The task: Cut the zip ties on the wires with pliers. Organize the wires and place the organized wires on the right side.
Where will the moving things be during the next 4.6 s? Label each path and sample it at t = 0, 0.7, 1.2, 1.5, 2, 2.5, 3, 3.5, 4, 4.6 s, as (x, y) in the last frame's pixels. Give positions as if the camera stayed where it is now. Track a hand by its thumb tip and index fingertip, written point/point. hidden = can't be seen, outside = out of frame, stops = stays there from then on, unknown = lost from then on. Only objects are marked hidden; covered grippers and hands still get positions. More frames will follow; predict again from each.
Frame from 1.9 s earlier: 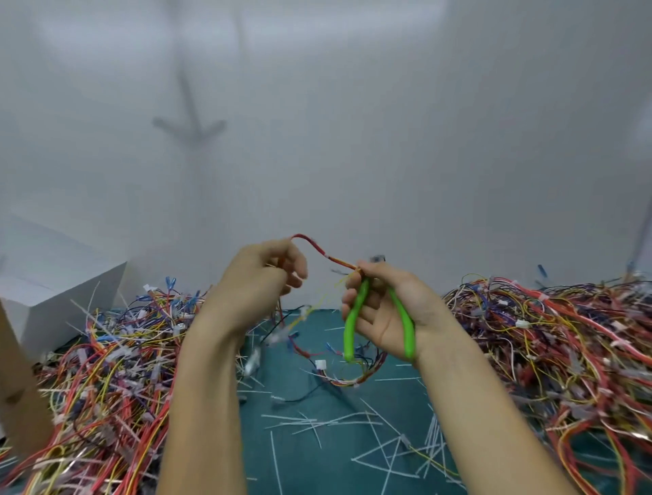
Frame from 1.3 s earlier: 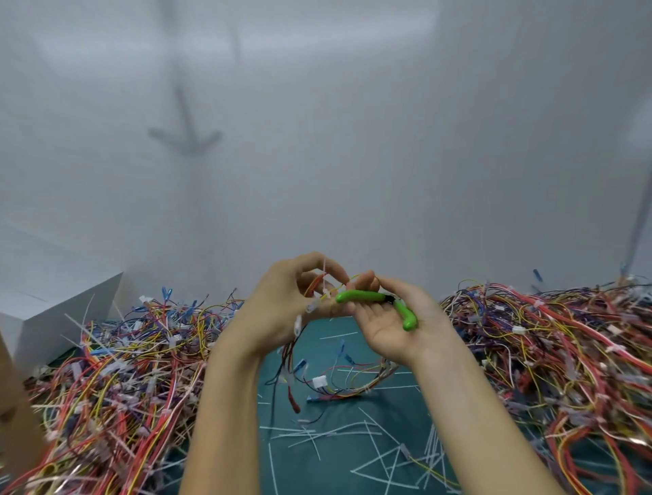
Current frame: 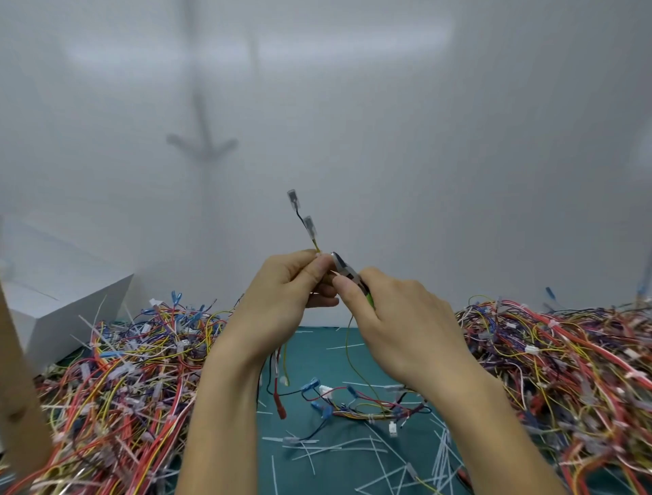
green-handled cutting pliers: (361, 289) (361, 287) (377, 326) (417, 316) (442, 376) (414, 395) (399, 335) (438, 278) (398, 287) (413, 340)
multicolored wire harness: (331, 373) (334, 368) (341, 367) (371, 316) (393, 345) (375, 334) (379, 296) (407, 289) (339, 292) (322, 296)
left hand: (325, 254)/(346, 272) (328, 257)/(354, 264) (322, 256)/(348, 261) (291, 248)/(340, 248) (352, 308)/(365, 274) (317, 264)/(358, 239) (311, 235)/(322, 250) (315, 249)/(330, 246) (314, 213)/(326, 219) (302, 228)/(309, 240)
right hand: (336, 275)/(363, 307) (336, 274)/(345, 308) (346, 259)/(340, 312) (375, 280)/(379, 296) (387, 330)/(410, 363) (357, 347)/(372, 374) (359, 313)/(367, 304) (395, 271)/(399, 256) (358, 293)/(349, 257) (376, 290)/(371, 316)

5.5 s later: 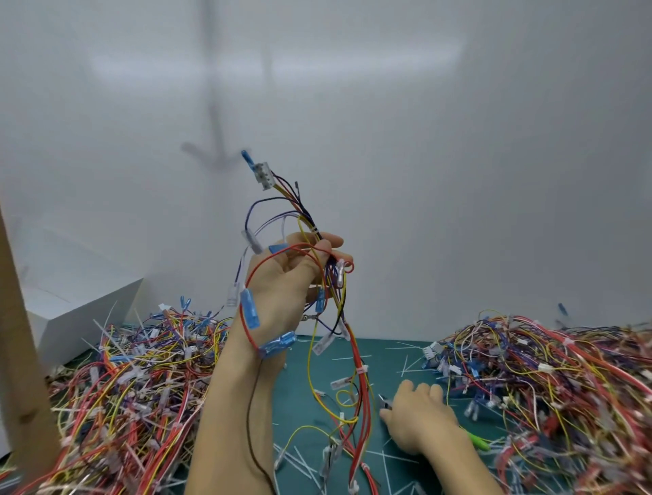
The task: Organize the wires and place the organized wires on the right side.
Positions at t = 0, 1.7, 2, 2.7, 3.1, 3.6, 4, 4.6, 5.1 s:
green-handled cutting pliers: (428, 421) (417, 435) stops
multicolored wire harness: (341, 316) (400, 315) (435, 297) (440, 314) (417, 304) (439, 301) (436, 307) (442, 274) (461, 279)
left hand: (323, 242)/(340, 243) (363, 257)/(387, 244) (395, 309)/(407, 331) (375, 256)/(382, 273) (336, 242)/(353, 248) (323, 251)/(348, 273) (444, 335)/(406, 329) (376, 361)/(345, 363) (375, 384)/(366, 380)
right hand: (384, 406)/(407, 390) (380, 248)/(367, 260) (446, 230)/(434, 235) (427, 248)/(411, 252) (425, 234)/(393, 223) (423, 234)/(414, 224) (431, 242)/(419, 228) (462, 228)/(480, 188) (486, 231)/(504, 200)

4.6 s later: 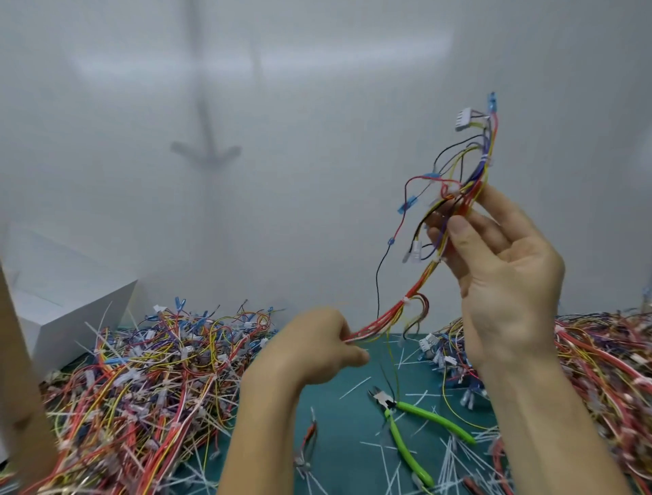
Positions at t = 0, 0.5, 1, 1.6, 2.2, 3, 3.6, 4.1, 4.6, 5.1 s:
multicolored wire harness: (433, 265) (451, 271) (446, 275) (426, 263) (410, 245) (435, 275) (433, 285) (360, 299) (307, 273) (309, 276)
left hand: (371, 354)/(340, 357) (370, 376)/(361, 373) (335, 310)/(341, 336) (306, 249)/(325, 256) (295, 224)/(315, 216) (351, 325)/(362, 285) (409, 359)/(402, 326) (370, 284)/(384, 280) (285, 229)/(292, 222) (281, 240)/(288, 222)
right hand: (451, 220)/(467, 180) (475, 222)/(491, 191) (481, 224)/(497, 193) (465, 231)/(476, 206) (462, 226)/(470, 204) (453, 228)/(448, 204) (442, 240)/(440, 223) (410, 258)/(398, 255) (354, 364)/(348, 368) (378, 344)/(362, 337)

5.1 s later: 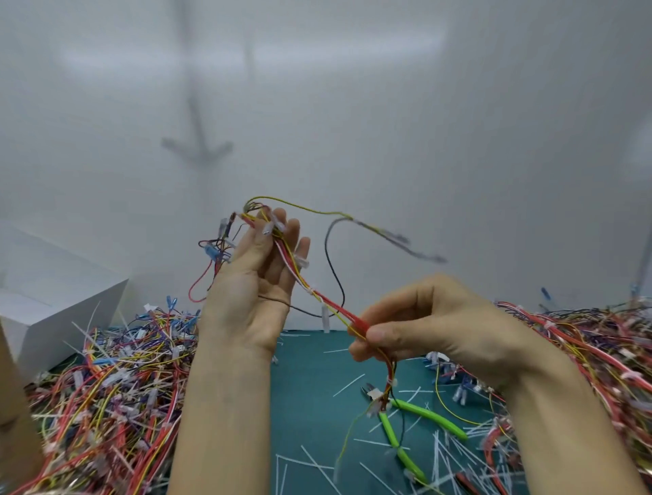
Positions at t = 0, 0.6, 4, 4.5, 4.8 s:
multicolored wire harness: (301, 274) (390, 295) hidden (589, 377) (589, 377)
left hand: (273, 237)/(280, 220) (394, 295)/(414, 286) unknown
right hand: (370, 341)/(354, 334) (404, 244)/(385, 249) (375, 265)/(356, 273) (367, 277)/(353, 281) (359, 280)/(347, 285)

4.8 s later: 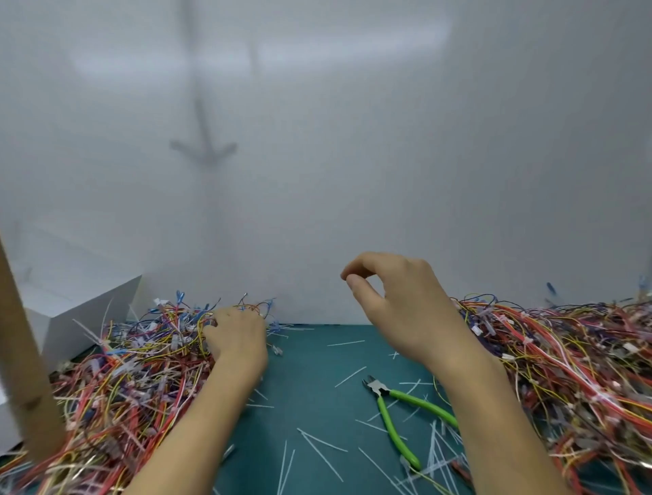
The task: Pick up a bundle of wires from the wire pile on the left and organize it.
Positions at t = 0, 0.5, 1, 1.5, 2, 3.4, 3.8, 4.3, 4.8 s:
multicolored wire harness: hidden (236, 351) (314, 234) (355, 276) (383, 317) (396, 290) (398, 290) (390, 293) (352, 283)
left hand: (244, 338)/(239, 316) (247, 290)/(238, 301) (310, 156)/(313, 160) (353, 229)/(345, 221) (396, 361)/(398, 353) (319, 242)/(325, 240) (357, 257)/(379, 268) (402, 285)/(396, 269) (357, 248)/(350, 221)
right hand: (352, 273)/(342, 278) (351, 273)/(340, 280) (380, 237)/(362, 239) (411, 220)/(387, 234) (374, 267)/(377, 265) (408, 231)/(401, 222) (418, 230)/(399, 224) (412, 228)/(397, 223) (392, 242)/(386, 244)

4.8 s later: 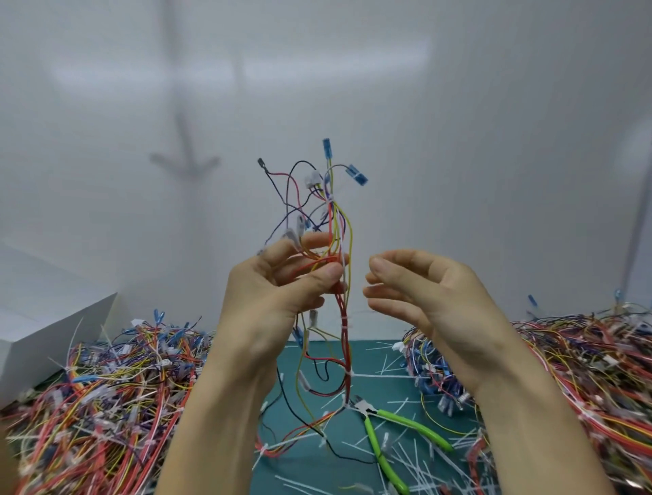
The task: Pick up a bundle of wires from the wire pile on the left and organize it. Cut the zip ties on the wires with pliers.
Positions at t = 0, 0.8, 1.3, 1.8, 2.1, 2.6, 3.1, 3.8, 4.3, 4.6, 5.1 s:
green-handled cutting pliers: (390, 433) (390, 433) (390, 433) (390, 433) (390, 433) (390, 433) (390, 433) (390, 433) (385, 439) (366, 350) (407, 292)
multicolored wire harness: (336, 306) (348, 311) (381, 297) (380, 288) (361, 268) (349, 264) (342, 343) (320, 338) (320, 347) (323, 344) (328, 334)
left hand: (341, 270)/(334, 241) (319, 254)/(318, 257) (378, 356)/(356, 314) (321, 356)/(320, 362) (297, 292)/(308, 297) (287, 277)/(301, 273) (286, 277)/(321, 294) (320, 288)/(310, 267) (304, 278)/(303, 287) (299, 276)/(308, 279) (291, 269)/(309, 269)
right hand: (376, 263)/(370, 263) (344, 295)/(340, 294) (396, 246)/(387, 249) (426, 236)/(417, 232) (426, 240)/(417, 234) (422, 242)/(404, 232) (336, 324)/(324, 312) (395, 352)/(383, 353) (394, 401)/(391, 399) (364, 332)/(368, 330) (426, 250)/(388, 268)

